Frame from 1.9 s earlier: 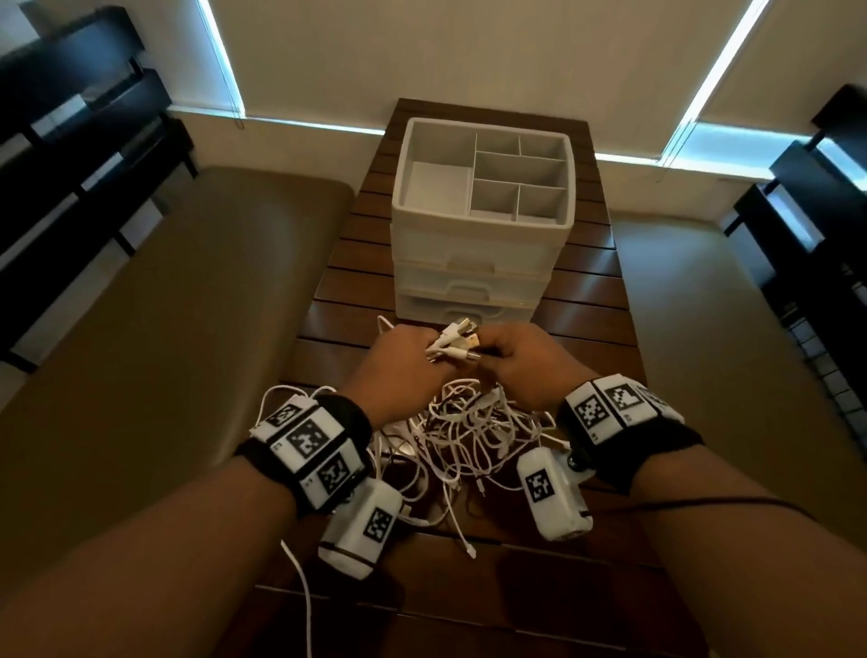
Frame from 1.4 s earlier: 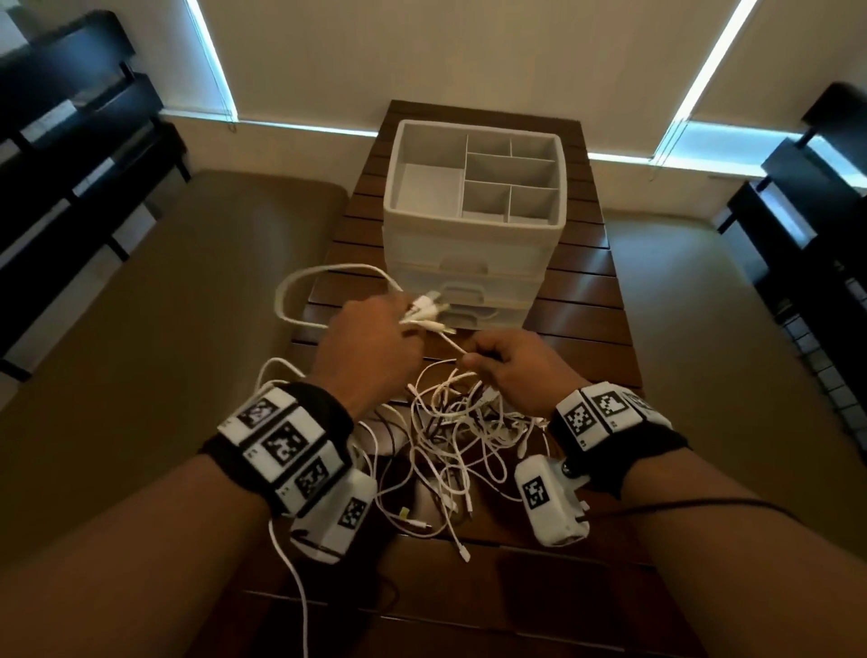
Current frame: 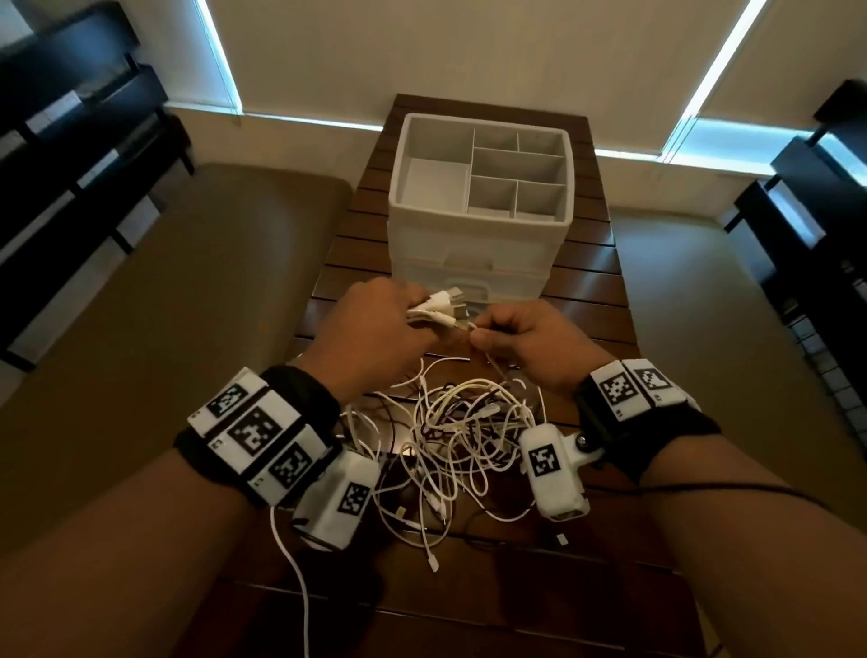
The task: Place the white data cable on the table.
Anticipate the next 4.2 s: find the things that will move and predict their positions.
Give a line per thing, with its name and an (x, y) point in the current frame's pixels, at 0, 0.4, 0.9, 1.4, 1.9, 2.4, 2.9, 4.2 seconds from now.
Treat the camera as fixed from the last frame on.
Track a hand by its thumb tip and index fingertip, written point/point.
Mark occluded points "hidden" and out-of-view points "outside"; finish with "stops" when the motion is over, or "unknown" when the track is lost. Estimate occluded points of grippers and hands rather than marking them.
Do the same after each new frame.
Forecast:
bunch of white USB cables: (433, 309) (373, 286) (293, 264) (374, 338) (422, 332) (444, 349) (396, 291) (374, 268)
left hand: (457, 328)/(438, 329) (396, 298)/(380, 314) (311, 280)/(278, 294) (372, 362)/(360, 372) (428, 352)/(443, 349) (466, 372)/(468, 361) (412, 301)/(417, 322) (380, 295)/(388, 298)
right hand: (471, 337)/(469, 348) (462, 401)/(459, 409) (417, 480)/(396, 474) (481, 407)/(485, 401) (477, 375)/(474, 371) (475, 353)/(468, 346) (440, 387)/(445, 400) (487, 390)/(499, 400)

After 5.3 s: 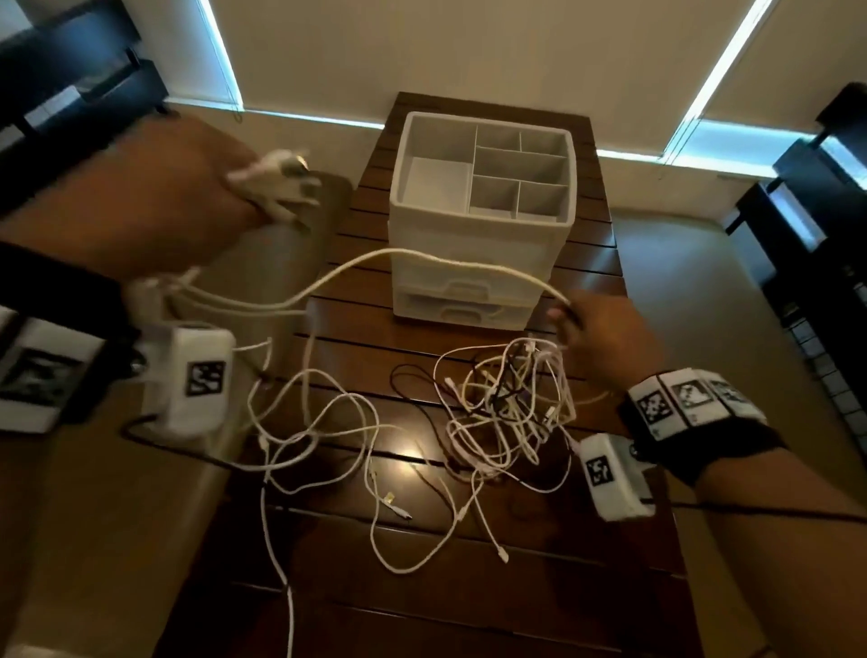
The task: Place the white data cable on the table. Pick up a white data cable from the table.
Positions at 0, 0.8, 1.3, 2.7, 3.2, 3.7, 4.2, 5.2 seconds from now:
bunch of white USB cables: (271, 186) (408, 287) (452, 306) (331, 286) (365, 304) (382, 304) (394, 302) (424, 301)
tangle of white and black cables: (504, 407) (498, 418) (492, 410) (504, 410) (492, 407) (501, 402) (495, 408) (480, 429)
left hand: (313, 212)/(290, 209) (404, 302)/(391, 307) (447, 326)/(450, 341) (345, 316)/(331, 353) (384, 325)/(382, 350) (410, 323)/(394, 339) (415, 312)/(406, 334) (448, 306)/(454, 334)
right hand: (552, 308)/(551, 323) (499, 365)/(502, 376) (470, 314)/(472, 324) (545, 357)/(540, 364) (524, 372)/(529, 381) (534, 350)/(536, 365) (509, 329)/(517, 347) (440, 375)/(458, 376)

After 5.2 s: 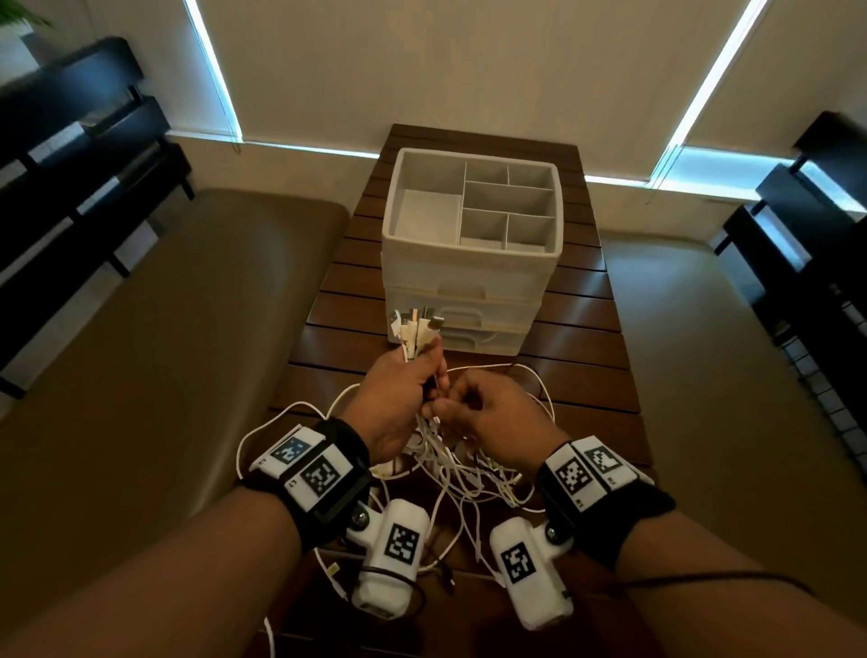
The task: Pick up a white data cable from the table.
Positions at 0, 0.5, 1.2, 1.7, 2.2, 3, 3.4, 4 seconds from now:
bunch of white USB cables: (415, 334) (391, 317) (361, 255) (326, 221) (308, 207) (437, 353) (335, 284) (463, 353)
tangle of white and black cables: (471, 461) (469, 457) (465, 441) (473, 447) (473, 449) (464, 458) (483, 436) (473, 454)
left hand: (438, 338)/(444, 366) (420, 321)/(408, 351) (395, 268)/(383, 306) (361, 229)/(335, 271) (345, 212)/(312, 260) (442, 382)/(434, 398) (348, 320)/(327, 327) (461, 373)/(454, 389)
right hand: (431, 407)/(450, 407) (475, 433)/(480, 438) (473, 382)/(478, 382) (486, 426)/(491, 419) (479, 427)/(475, 432) (462, 391)/(464, 392) (486, 362)/(484, 365) (467, 396)/(462, 390)

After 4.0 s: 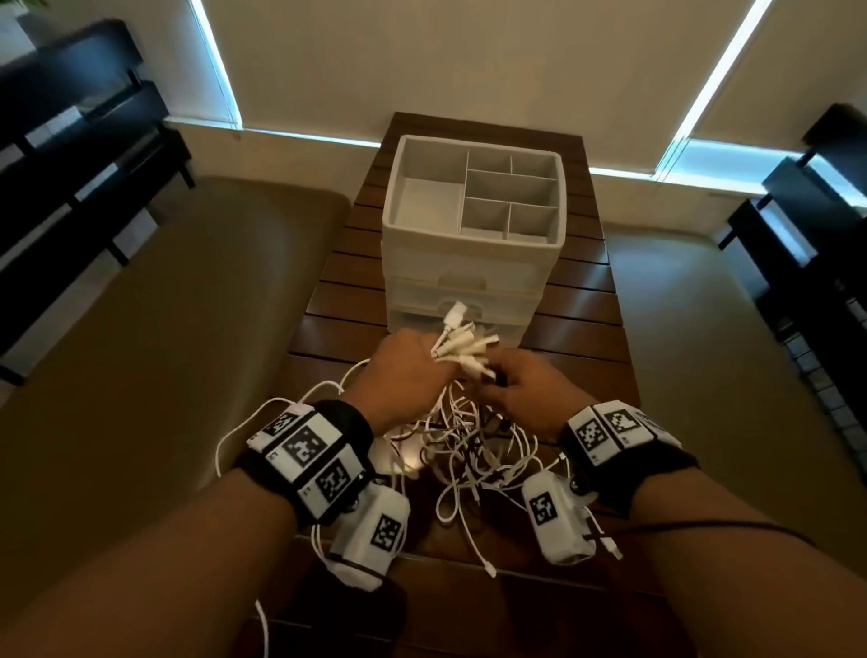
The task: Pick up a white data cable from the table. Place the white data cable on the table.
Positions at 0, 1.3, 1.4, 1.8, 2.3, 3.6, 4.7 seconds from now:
bunch of white USB cables: (462, 343) (452, 366) (457, 366) (461, 348) (420, 314) (397, 349) (420, 353)
tangle of white and black cables: (471, 445) (485, 453) (490, 458) (495, 448) (495, 453) (510, 442) (483, 433)
left hand: (460, 364)/(452, 380) (446, 388)/(440, 405) (449, 388)/(445, 405) (458, 362)/(454, 364) (437, 335)/(433, 339) (390, 378)/(391, 387) (440, 377)/(433, 394)
right hand: (466, 387)/(461, 381) (477, 407)/(483, 413) (477, 407)/(491, 414) (489, 393)/(494, 406) (499, 403)/(496, 416) (601, 506)/(616, 509) (522, 424)/(508, 412)

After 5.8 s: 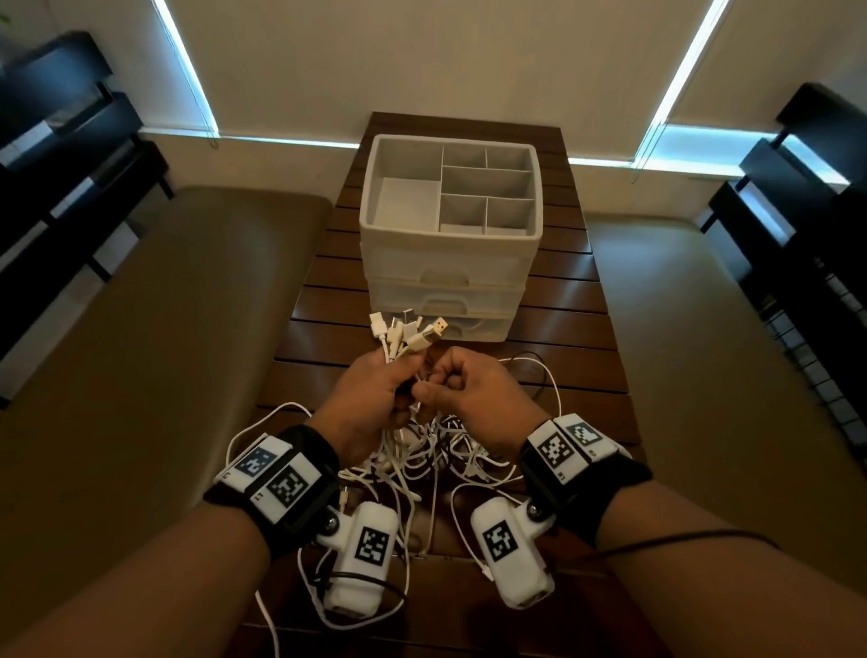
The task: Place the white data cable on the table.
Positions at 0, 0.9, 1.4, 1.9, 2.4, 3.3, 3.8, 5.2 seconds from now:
bunch of white USB cables: (404, 338) (387, 318) (347, 287) (381, 297) (242, 213) (395, 321) (421, 340) (351, 298)
tangle of white and black cables: (454, 448) (459, 426) (470, 426) (457, 424) (477, 427) (482, 418) (476, 422) (434, 432)
left hand: (418, 356)/(425, 368) (415, 341)/(407, 360) (361, 322)/(349, 317) (407, 315)/(394, 334) (272, 239)/(256, 269) (408, 342)/(391, 362) (435, 359)/(426, 376) (373, 311)/(368, 332)
right hand: (415, 390)/(429, 387) (440, 371)/(453, 393) (476, 393)/(484, 412) (465, 380)/(467, 400) (547, 444)/(554, 457) (552, 495)/(572, 503) (525, 430)/(524, 437) (444, 389)/(464, 408)

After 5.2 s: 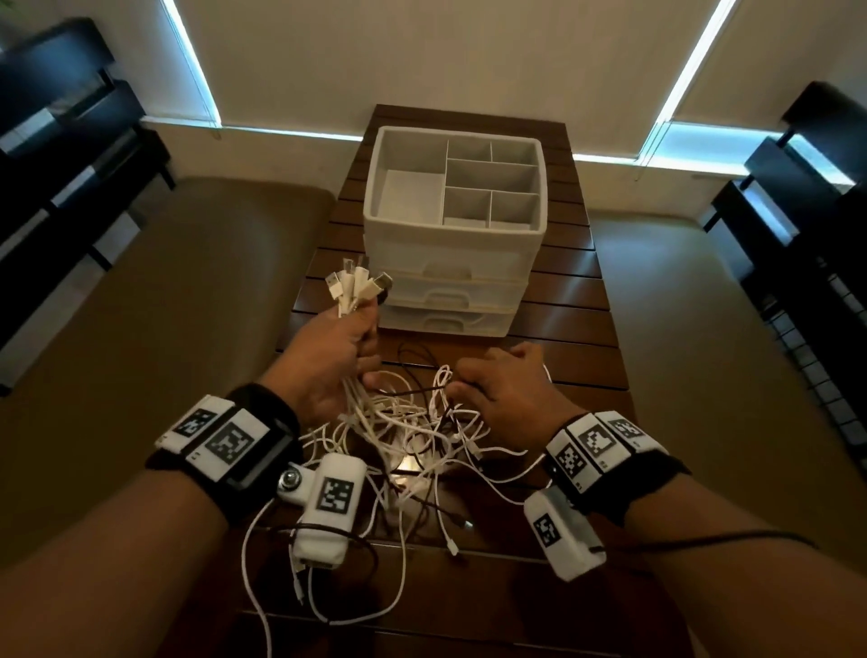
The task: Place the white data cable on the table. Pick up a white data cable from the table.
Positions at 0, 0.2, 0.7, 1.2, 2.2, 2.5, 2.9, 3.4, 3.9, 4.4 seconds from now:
bunch of white USB cables: (355, 289) (384, 310) (422, 308) (356, 339) (374, 270) (337, 275) (349, 333) (421, 326) (422, 309) (422, 310)
tangle of white and black cables: (436, 423) (461, 423) (456, 436) (479, 446) (485, 437) (485, 393) (482, 419) (455, 440) stops
left hand: (376, 302)/(372, 323) (388, 344)/(373, 351) (436, 346)/(436, 340) (357, 385)/(357, 384) (376, 302)/(365, 319) (339, 317)/(324, 330) (342, 362)/(331, 366) (422, 367)/(426, 363) (428, 354)/(435, 339) (432, 357)/(439, 342)
right hand: (446, 381)/(466, 401) (476, 373)/(495, 391) (438, 378)/(443, 393) (491, 380)/(502, 394) (499, 367)/(502, 374) (504, 329)/(505, 331) (487, 344)/(492, 347) (467, 366)/(467, 364) (449, 363)/(461, 341) (451, 368)/(460, 372)

